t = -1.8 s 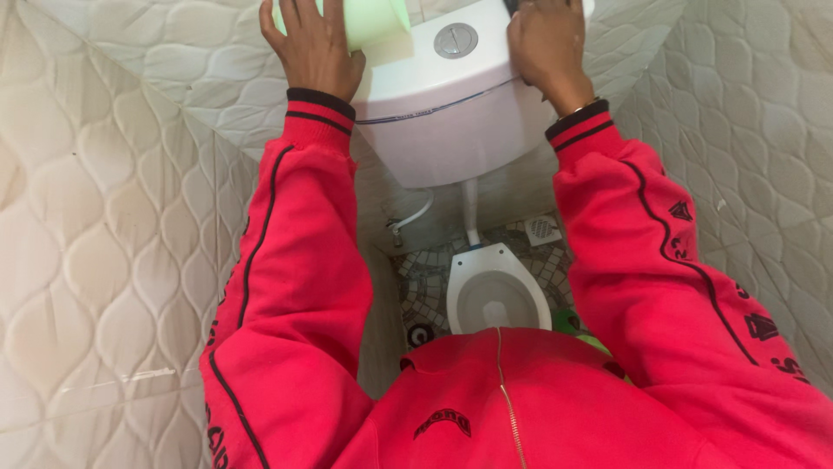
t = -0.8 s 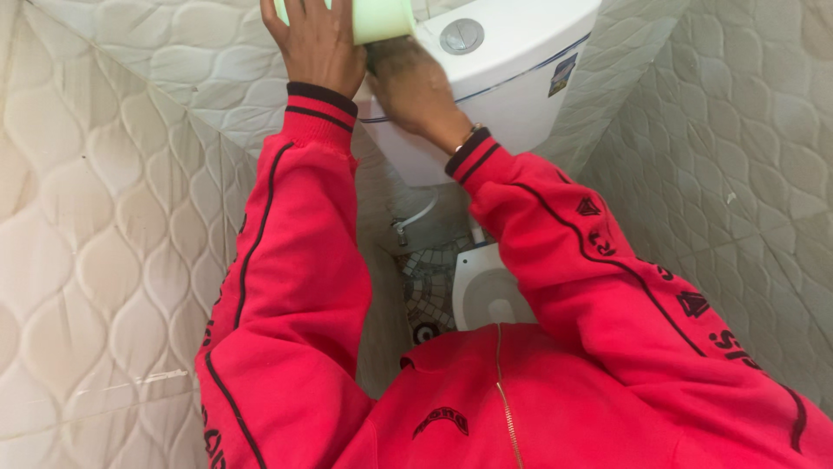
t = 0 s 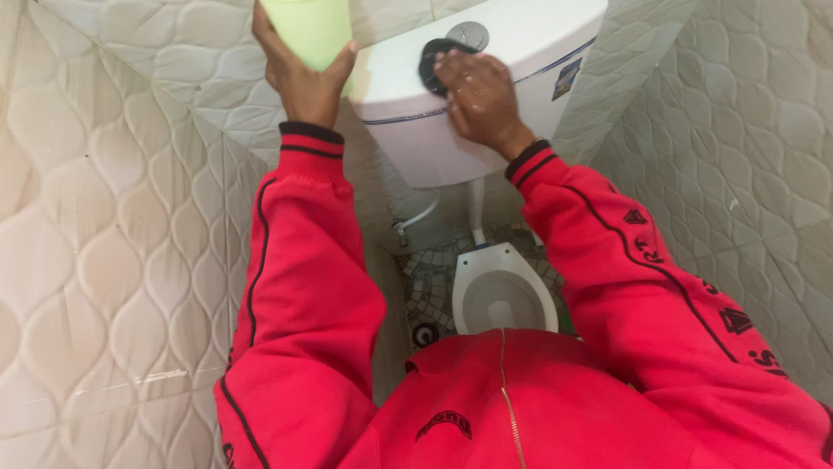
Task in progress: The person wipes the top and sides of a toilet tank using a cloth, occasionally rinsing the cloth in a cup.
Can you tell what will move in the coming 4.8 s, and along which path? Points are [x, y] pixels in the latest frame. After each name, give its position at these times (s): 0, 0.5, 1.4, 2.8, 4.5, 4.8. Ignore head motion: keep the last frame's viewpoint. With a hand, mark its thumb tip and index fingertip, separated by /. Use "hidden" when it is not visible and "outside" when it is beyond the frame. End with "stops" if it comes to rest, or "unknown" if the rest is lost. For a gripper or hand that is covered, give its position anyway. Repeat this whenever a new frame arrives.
light green plastic cup: [310, 26] [281, 113] [325, 46] [359, 12] [390, 58] [389, 58]
dark scrubbing cloth: [441, 65] [518, 11] [415, 75] [561, 61] [493, 102] [473, 121]
left hand: [354, 48]/[266, 2] [321, 130]/[248, 110] [369, 72]/[283, 41] [399, 37]/[347, 16] [400, 46]/[375, 33] unknown
right hand: [455, 91]/[438, 59] [533, 23]/[527, 2] [393, 115]/[392, 70] outside/[576, 2] [458, 121]/[484, 100] [447, 153]/[464, 115]

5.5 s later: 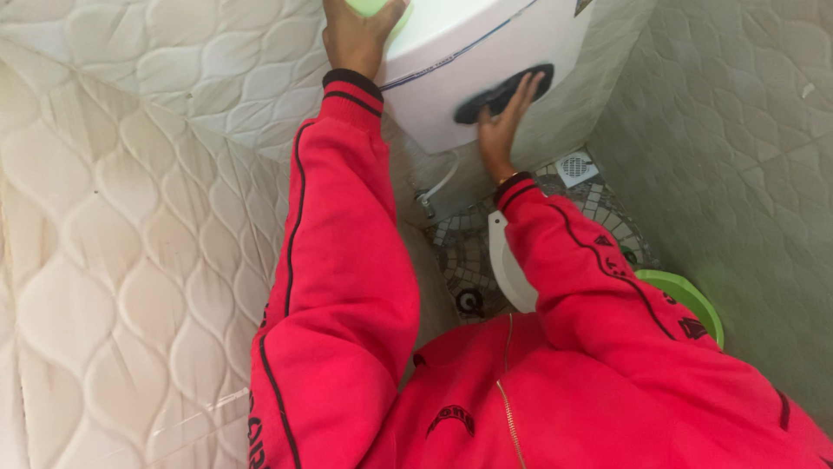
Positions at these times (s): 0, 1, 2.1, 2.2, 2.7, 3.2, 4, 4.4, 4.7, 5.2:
light green plastic cup: [380, 10] [371, 2] outside outside outside outside outside outside outside outside
dark scrubbing cloth: [502, 95] [537, 85] [543, 83] [532, 93] [493, 64] [562, 35] [497, 128] [437, 143] [433, 138] [498, 96]
left hand: [399, 0]/outside [410, 1]/outside outside outside outside outside outside outside outside outside
right hand: [485, 104]/[531, 70] [527, 90]/[564, 66] [537, 81]/[563, 66] [529, 90]/[553, 80] [473, 81]/[522, 38] [540, 55]/[587, 3] [514, 117]/[502, 112] [448, 132]/[439, 127] [440, 133]/[428, 129] [482, 103]/[523, 78]

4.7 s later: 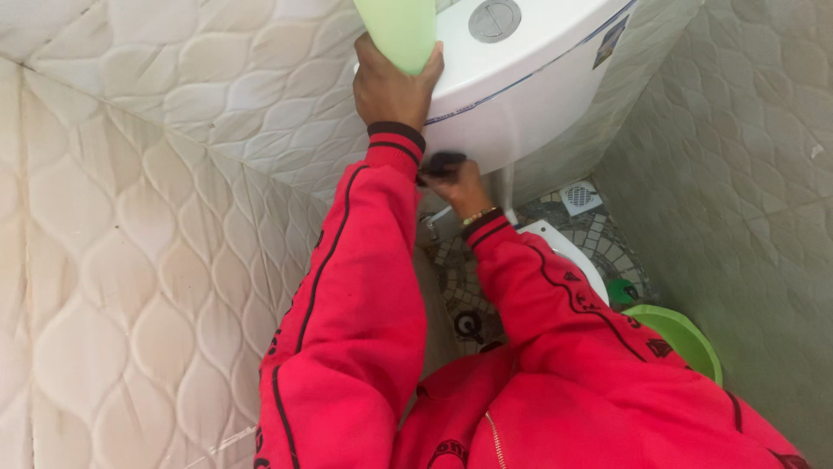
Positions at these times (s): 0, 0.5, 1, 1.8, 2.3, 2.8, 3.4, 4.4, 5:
light green plastic cup: [400, 30] [388, 30] [304, 69] [390, 41] [379, 29] [384, 16] [390, 25] [409, 50] [409, 50]
dark scrubbing cloth: [441, 165] [509, 131] [446, 119] [465, 141] [541, 101] [581, 92] [540, 135] [497, 212] [517, 242]
left hand: [440, 46]/[380, 36] [428, 44]/[370, 39] [373, 97]/[317, 95] [431, 54]/[372, 42] [434, 48]/[373, 42] [435, 44]/[380, 28] [431, 49]/[365, 27] [480, 199]/[447, 181] [531, 247]/[506, 217]
right hand: [448, 161]/[437, 156] [492, 137]/[534, 116] [439, 155]/[428, 131] [481, 166]/[460, 154] [513, 135]/[530, 95] [561, 116]/[603, 66] [530, 133]/[557, 108] [497, 200]/[491, 196] [524, 231]/[519, 230]

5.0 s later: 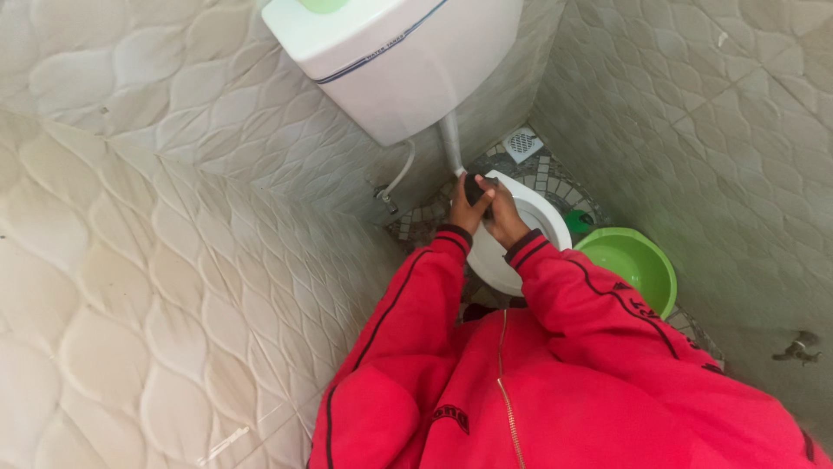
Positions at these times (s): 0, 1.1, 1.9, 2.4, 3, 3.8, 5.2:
dark scrubbing cloth: [478, 190] [554, 212] [573, 216] [574, 216] [571, 240] [541, 230] [478, 156]
left hand: [492, 191]/[463, 170] [530, 208]/[530, 200] [559, 213]/[553, 206] [578, 221]/[563, 211] [558, 229]/[554, 221] [525, 223]/[525, 218] [469, 188]/[467, 183]
right hand: [481, 177]/[477, 178] [544, 190]/[542, 197] [568, 185]/[575, 203] [579, 174]/[572, 197] [570, 222]/[561, 219] [544, 229]/[542, 223] [479, 171]/[493, 136]

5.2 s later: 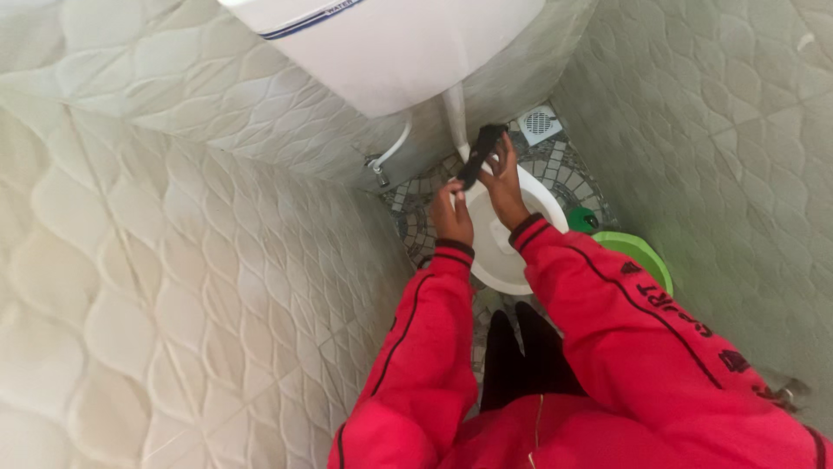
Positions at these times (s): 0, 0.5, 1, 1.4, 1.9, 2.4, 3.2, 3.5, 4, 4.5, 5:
dark scrubbing cloth: [480, 155] [447, 107] [449, 97] [450, 90] [455, 98] [459, 114] [449, 79] [450, 77] [452, 74] [459, 93] [451, 82]
left hand: [462, 194]/[461, 187] [432, 128]/[428, 123] [425, 146]/[417, 141] [428, 146]/[421, 141] [432, 155]/[423, 149] [430, 157]/[422, 153] [429, 146]/[419, 141] [430, 142]/[418, 135] [430, 148]/[420, 140] [431, 151]/[420, 144] [434, 154]/[423, 147]
right hand: [479, 173]/[503, 132] [448, 103]/[460, 78] [439, 72]/[443, 63] [443, 89]/[462, 66] [455, 100]/[468, 76] [461, 114]/[470, 93] [453, 86]/[469, 48] [443, 58]/[454, 41] [445, 68]/[453, 48] [458, 96]/[472, 65] [449, 82]/[468, 53]

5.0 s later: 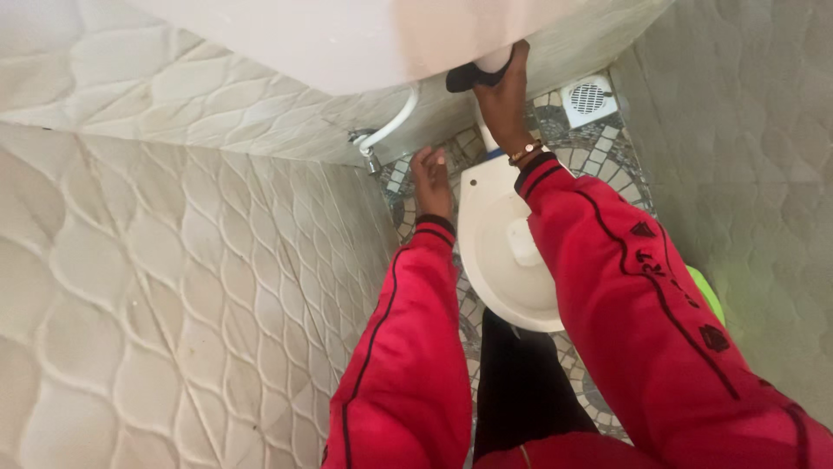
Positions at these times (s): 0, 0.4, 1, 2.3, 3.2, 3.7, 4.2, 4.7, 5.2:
dark scrubbing cloth: [474, 76] [498, 80] [535, 88] [599, 24] outside outside outside outside outside
left hand: [441, 161]/[429, 150] [450, 164]/[437, 151] [455, 168]/[437, 152] outside outside outside outside outside outside
right hand: [471, 74]/[503, 36] [482, 56]/[493, 37] [535, 94]/[560, 45] [513, 74]/outside outside [617, 59]/outside [606, 102]/outside [605, 10]/outside outside

